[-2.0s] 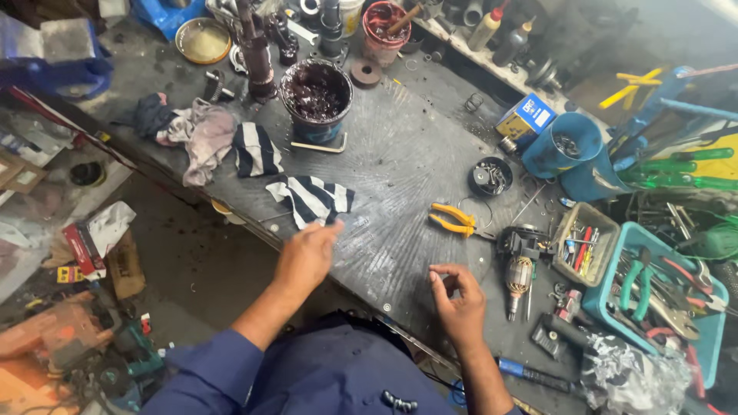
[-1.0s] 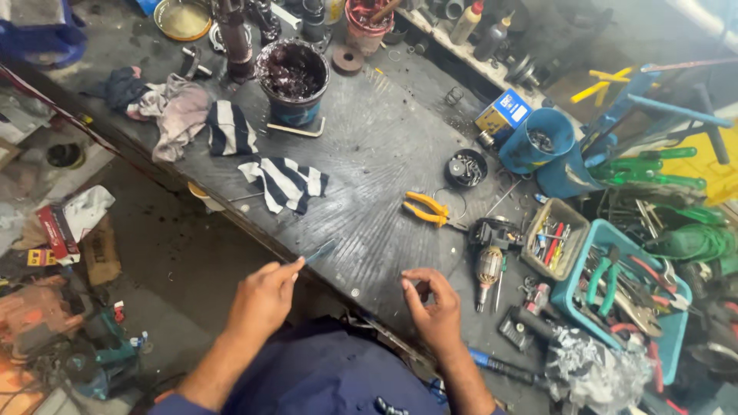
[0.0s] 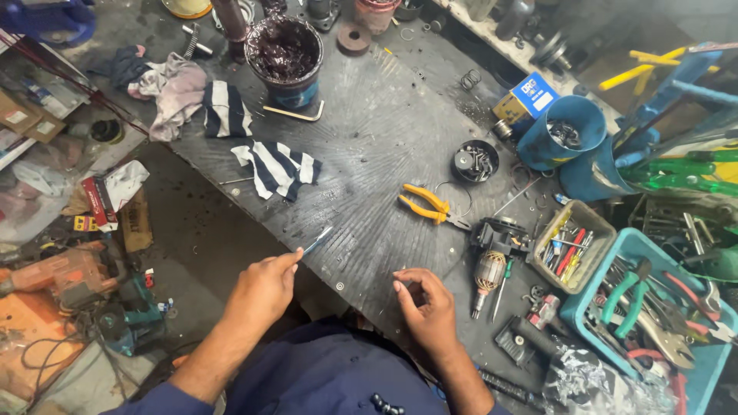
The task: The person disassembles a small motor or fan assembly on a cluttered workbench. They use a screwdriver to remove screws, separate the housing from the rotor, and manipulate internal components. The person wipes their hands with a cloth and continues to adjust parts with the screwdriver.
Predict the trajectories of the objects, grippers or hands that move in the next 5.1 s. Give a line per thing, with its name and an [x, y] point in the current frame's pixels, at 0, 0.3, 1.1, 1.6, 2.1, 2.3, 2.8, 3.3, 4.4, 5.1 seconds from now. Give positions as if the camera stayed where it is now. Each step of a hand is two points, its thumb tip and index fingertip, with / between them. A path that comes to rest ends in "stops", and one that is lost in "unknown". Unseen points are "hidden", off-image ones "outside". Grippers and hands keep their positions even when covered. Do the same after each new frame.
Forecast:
blue toothbrush: [312, 244] [317, 244] [363, 251] [355, 232] [356, 254] [386, 176] [395, 105] stops
navy and white striped rag: [277, 168] [277, 168] [277, 168] [297, 192] [332, 245] [288, 174] [398, 248] [374, 246] [293, 164] [293, 164]
motor rotor with black housing: [494, 257] [494, 257] [494, 257] [494, 257] [494, 257] [494, 257] [494, 257] [493, 264] [458, 253] [430, 268]
left hand: [297, 262]/[304, 247] [297, 258]/[303, 245] [309, 236]/[307, 224] [281, 202]/[273, 203] [319, 205]/[314, 215] [249, 140]/[260, 150] [397, 269]/[409, 253] [369, 267]/[389, 257] [396, 229]/[412, 212] [386, 279]/[397, 251]
right hand: [395, 284]/[399, 277] [393, 283]/[396, 275] [353, 239]/[337, 244] [343, 257]/[333, 260] [347, 268]/[351, 266] [379, 191]/[390, 194] [488, 159]/[494, 138] [479, 270]/[529, 261] [439, 263]/[490, 254] [409, 284]/[451, 257]

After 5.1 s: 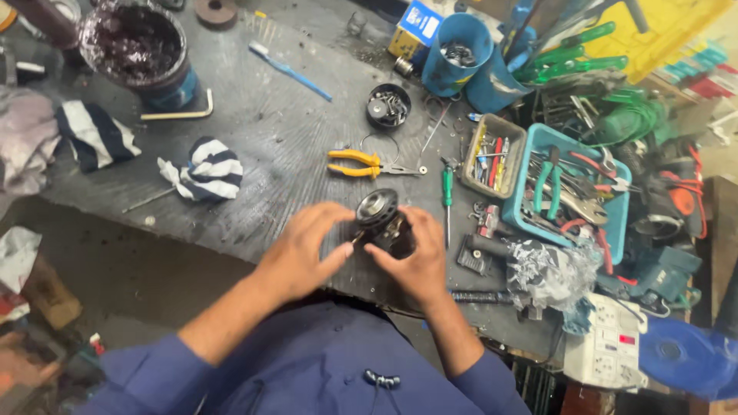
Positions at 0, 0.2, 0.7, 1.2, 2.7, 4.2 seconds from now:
motor rotor with black housing: [384, 225] [377, 233] [390, 234] [396, 236] [403, 241] [388, 235]
green-handled screwdriver: [447, 199] [447, 199] [447, 199] [447, 199] [453, 189] [435, 269]
left hand: [346, 252]/[347, 220] [367, 259]/[359, 235] [390, 237]/[381, 241] [389, 238]/[378, 237] [388, 261]/[378, 221] [390, 249]/[371, 207]
right hand: [370, 248]/[400, 207] [363, 258]/[386, 216] [374, 259]/[394, 220] [379, 258]/[396, 220] [450, 190]/[466, 174] [480, 291]/[462, 293]

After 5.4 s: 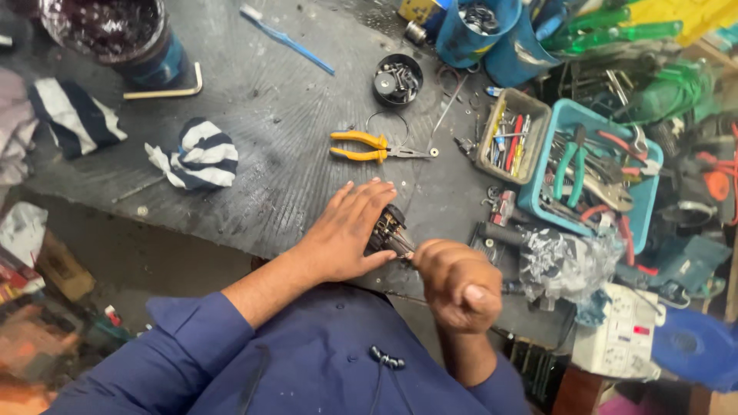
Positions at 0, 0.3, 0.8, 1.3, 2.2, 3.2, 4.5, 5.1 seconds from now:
motor rotor with black housing: [390, 232] [387, 230] [395, 214] [397, 197] [394, 221] [393, 233] stops
green-handled screwdriver: [412, 251] [422, 251] [424, 235] [409, 266] [443, 248] [421, 268] hidden hidden
left hand: [391, 258]/[392, 193] [385, 257]/[393, 193] [394, 237]/[399, 185] [392, 217]/[402, 170] [391, 243]/[399, 189] [391, 251]/[402, 198] stops
right hand: [470, 294]/[454, 303] [476, 274]/[459, 266] [471, 286]/[450, 285] [415, 275]/[421, 288] [486, 266]/[459, 277] [457, 318]/[454, 314] [449, 290]/[439, 295] [456, 333]/[454, 320]

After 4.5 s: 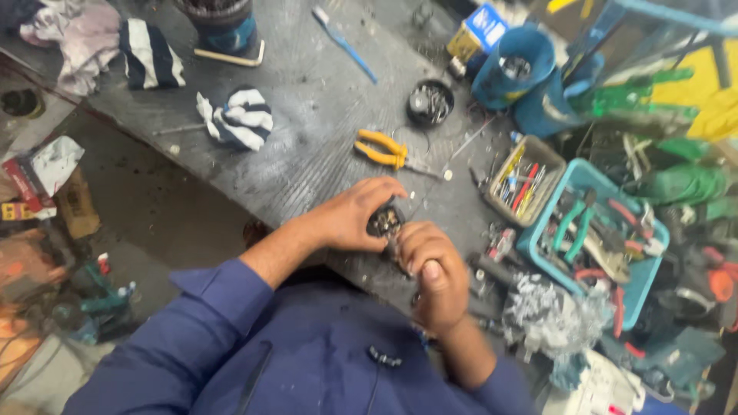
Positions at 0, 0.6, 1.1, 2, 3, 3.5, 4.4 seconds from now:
right hand: [422, 262]/[413, 275] [418, 304]/[420, 298] [434, 270]/[428, 276] [450, 233]/[433, 238] [438, 261]/[432, 270] [410, 270]/[411, 282] [443, 249]/[423, 249]

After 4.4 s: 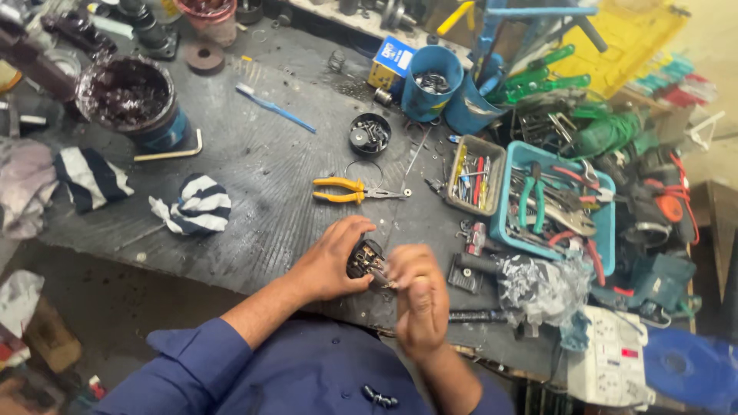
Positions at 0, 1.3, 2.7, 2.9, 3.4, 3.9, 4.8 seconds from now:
green-handled screwdriver: [391, 280] [399, 280] [424, 282] [456, 265] [419, 256] [421, 236] [304, 254]
left hand: [368, 281]/[371, 227] [371, 277]/[370, 261] [372, 268]/[375, 258] [377, 268]/[369, 263] [375, 184]/[368, 181] [389, 222]/[381, 208] [332, 250]/[317, 258]
right hand: [423, 280]/[407, 284] [428, 302]/[419, 277] [396, 294]/[406, 284] [464, 255]/[439, 258] [393, 256]/[390, 259] [418, 257]/[410, 227] [377, 262]/[372, 236]

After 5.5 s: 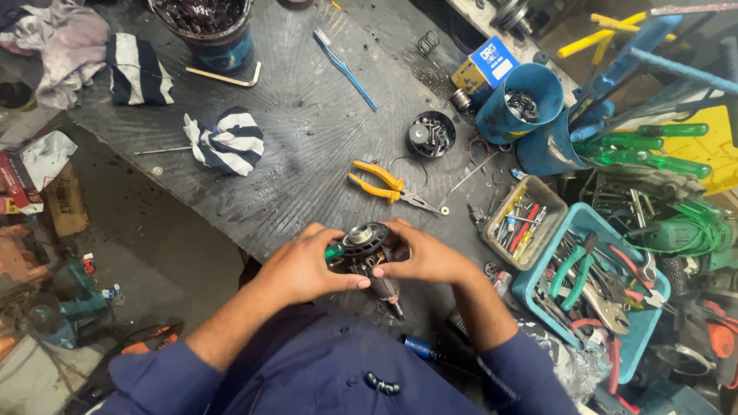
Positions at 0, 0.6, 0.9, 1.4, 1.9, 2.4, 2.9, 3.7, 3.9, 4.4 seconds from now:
motor rotor with black housing: [371, 257] [370, 256] [369, 255] [361, 260] [365, 281] [356, 285] [359, 288] stops
green-handled screwdriver: [333, 251] [345, 239] [344, 244] [334, 258] [327, 276] [307, 265] [402, 326] [418, 346] [419, 344] [413, 340]
left hand: [364, 289]/[342, 238] [358, 285]/[344, 232] [359, 285]/[343, 233] [353, 297]/[331, 253] [340, 271]/[359, 249] [312, 256]/[344, 238] [394, 331]/[429, 283] [369, 310]/[360, 252] [369, 308]/[357, 249] [369, 310]/[356, 242]
right hand: [377, 277]/[370, 230] [403, 278]/[359, 234] [397, 274]/[360, 229] [390, 287]/[357, 236] [372, 317]/[367, 234] [352, 315]/[377, 253] [378, 325]/[385, 296] [461, 376]/[430, 363] [461, 370]/[430, 361] [459, 362]/[420, 352]

